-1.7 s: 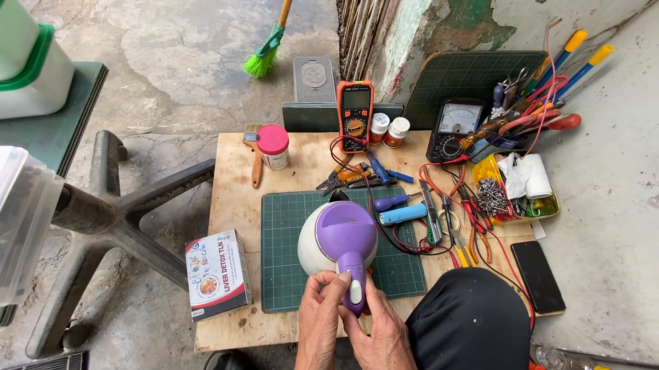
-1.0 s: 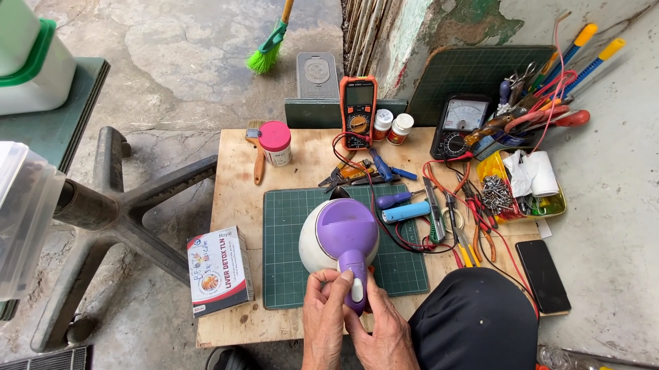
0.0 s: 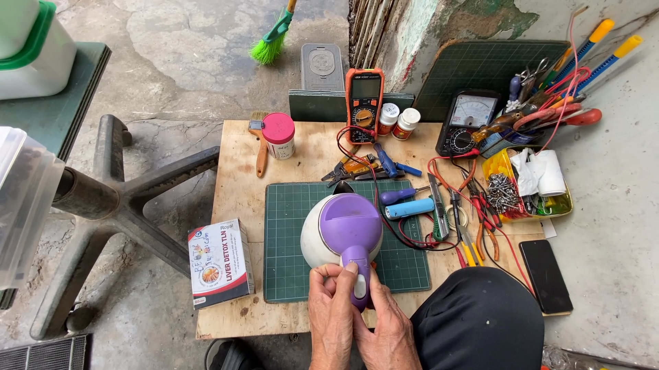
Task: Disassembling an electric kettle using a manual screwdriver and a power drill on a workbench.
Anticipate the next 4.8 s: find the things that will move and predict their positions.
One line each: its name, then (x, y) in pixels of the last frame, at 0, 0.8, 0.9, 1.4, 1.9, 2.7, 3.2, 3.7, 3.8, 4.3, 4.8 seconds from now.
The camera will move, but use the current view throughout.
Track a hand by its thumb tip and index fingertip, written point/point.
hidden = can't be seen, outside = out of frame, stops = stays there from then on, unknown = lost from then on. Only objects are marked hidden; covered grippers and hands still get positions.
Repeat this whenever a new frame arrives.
purple and white electric kettle: (343, 234) (343, 234) (342, 233) (345, 231) (346, 233) (339, 228) (317, 224) (309, 217) (311, 220) (302, 224) (317, 245)
left hand: (352, 266)/(346, 274) (353, 278)/(344, 271) (358, 275)/(343, 270) (364, 268)/(341, 270) (359, 262)/(343, 271) (309, 301)/(297, 268) (329, 273)/(316, 247) (319, 252)/(309, 230) (320, 253)/(309, 227) (326, 269)/(322, 248) (310, 216)/(311, 203)
right hand: (346, 308)/(368, 263) (351, 310)/(367, 262) (349, 311)/(368, 262) (351, 317)/(367, 265) (347, 313)/(369, 265) (359, 245)/(357, 232) (348, 176)/(343, 180) (321, 199)/(316, 193) (316, 197)/(310, 199) (314, 225)/(323, 210) (329, 217)/(318, 194)

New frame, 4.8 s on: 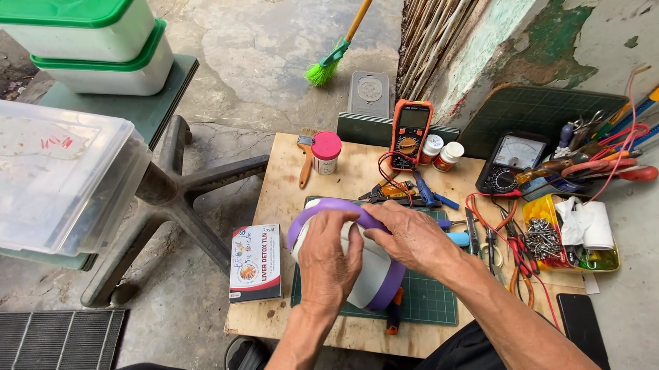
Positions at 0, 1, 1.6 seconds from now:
left hand: (353, 229)/(356, 217) (323, 224)/(306, 204) (323, 225)/(295, 221)
right hand: (369, 233)/(360, 210) (372, 254)/(375, 243) (373, 259)/(377, 240)

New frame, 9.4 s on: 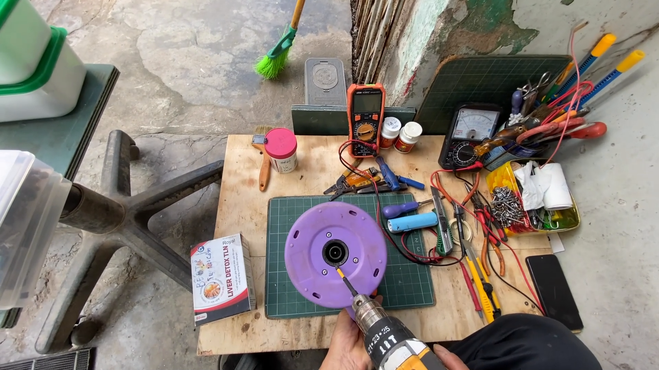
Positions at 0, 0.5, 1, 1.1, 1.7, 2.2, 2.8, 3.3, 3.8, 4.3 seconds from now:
purple and white electric kettle: (336, 256) (326, 254) (306, 249) (305, 250) (301, 254) (309, 266) (309, 270) (310, 271) (312, 269) (297, 277)
yellow and black cordless drill: hidden hidden (463, 269) (451, 258) (410, 239) (394, 238) (390, 244) (392, 243) (393, 244) (377, 251)
left hand: (360, 295)/(369, 295) (265, 288)/(270, 279) (282, 240)/(249, 220) (278, 239)/(247, 221) (286, 244)/(249, 226) (299, 258)/(262, 238) (300, 265)/(265, 243) (302, 266)/(267, 245) (304, 267)/(269, 244) (285, 276)/(256, 255)

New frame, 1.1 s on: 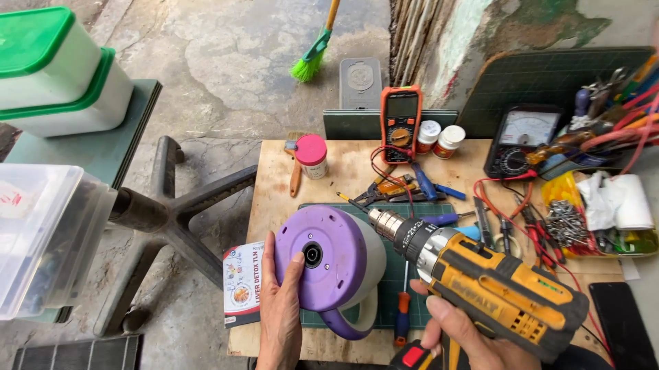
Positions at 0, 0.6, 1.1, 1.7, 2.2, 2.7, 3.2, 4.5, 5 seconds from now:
purple and white electric kettle: (328, 262) (325, 266) (332, 278) (332, 283) (333, 284) (335, 283) (320, 289) (381, 272) (398, 261)
yellow and black cordless drill: (486, 288) (439, 263) (422, 258) (417, 265) (418, 265) (420, 265) (402, 272) hidden hidden
left hand: (298, 254)/(271, 232) (306, 259)/(273, 236) (319, 274)/(285, 249) (319, 281)/(288, 254) (322, 282)/(289, 256) (323, 283)/(292, 256) (305, 291)/(280, 265) (342, 259)/(332, 233) (370, 254)/(355, 226)
right hand: (435, 296)/(419, 286) (397, 268)/(388, 305) (383, 269)/(385, 283) (379, 275)/(384, 293) (380, 274)/(384, 289) (381, 274)/(386, 290) (366, 286)/(378, 259) unknown

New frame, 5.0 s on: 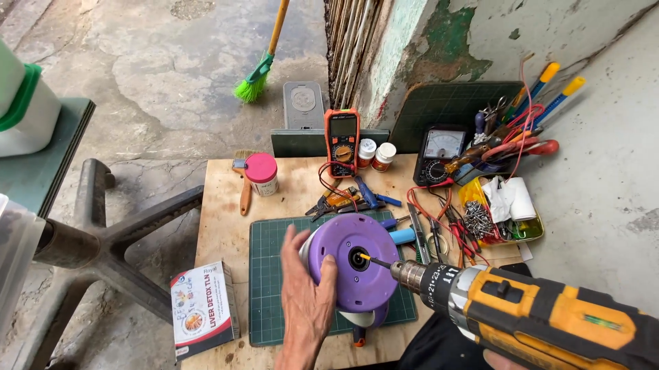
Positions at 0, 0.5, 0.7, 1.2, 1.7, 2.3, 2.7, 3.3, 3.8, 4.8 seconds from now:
purple and white electric kettle: (351, 264) (349, 275) (347, 278) (346, 279) (346, 280) (346, 282) (350, 283) (349, 286) (348, 285) (344, 291)
yellow and black cordless drill: hidden hidden (512, 287) (494, 281) (448, 236) (453, 234) (455, 248) (505, 287) (501, 286) (478, 276)
left hand: (328, 257)/(311, 235) (335, 275)/(317, 237) (332, 280)/(314, 240) (332, 279)/(312, 241) (336, 286)/(312, 243) (334, 291)/(320, 240) (341, 280)/(340, 261) (342, 272)/(338, 268) (336, 272)/(332, 267) (337, 279)/(332, 274)

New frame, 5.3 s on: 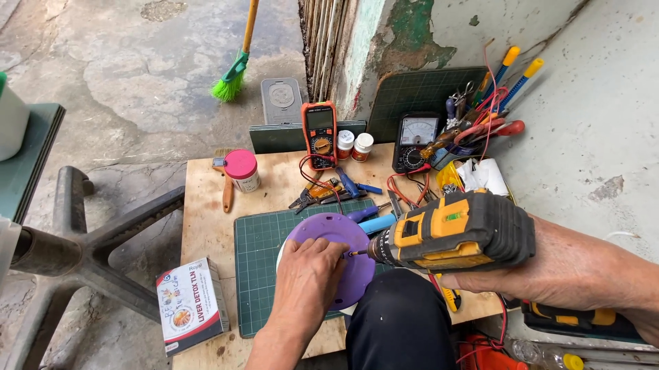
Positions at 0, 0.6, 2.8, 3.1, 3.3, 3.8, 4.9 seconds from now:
yellow and black cordless drill: (453, 233) (457, 234) (478, 281) (468, 270) (474, 271) (479, 272) (438, 257)
left hand: (343, 258)/(345, 250) (351, 254)/(357, 247) (307, 256)/(290, 224) stops
right hand: (442, 282)/(405, 247) (453, 280)/(419, 237) (476, 340)/(449, 287) (467, 323)/(444, 277) (489, 340)/(451, 295) (483, 335)/(458, 289) (432, 303)/(400, 269)

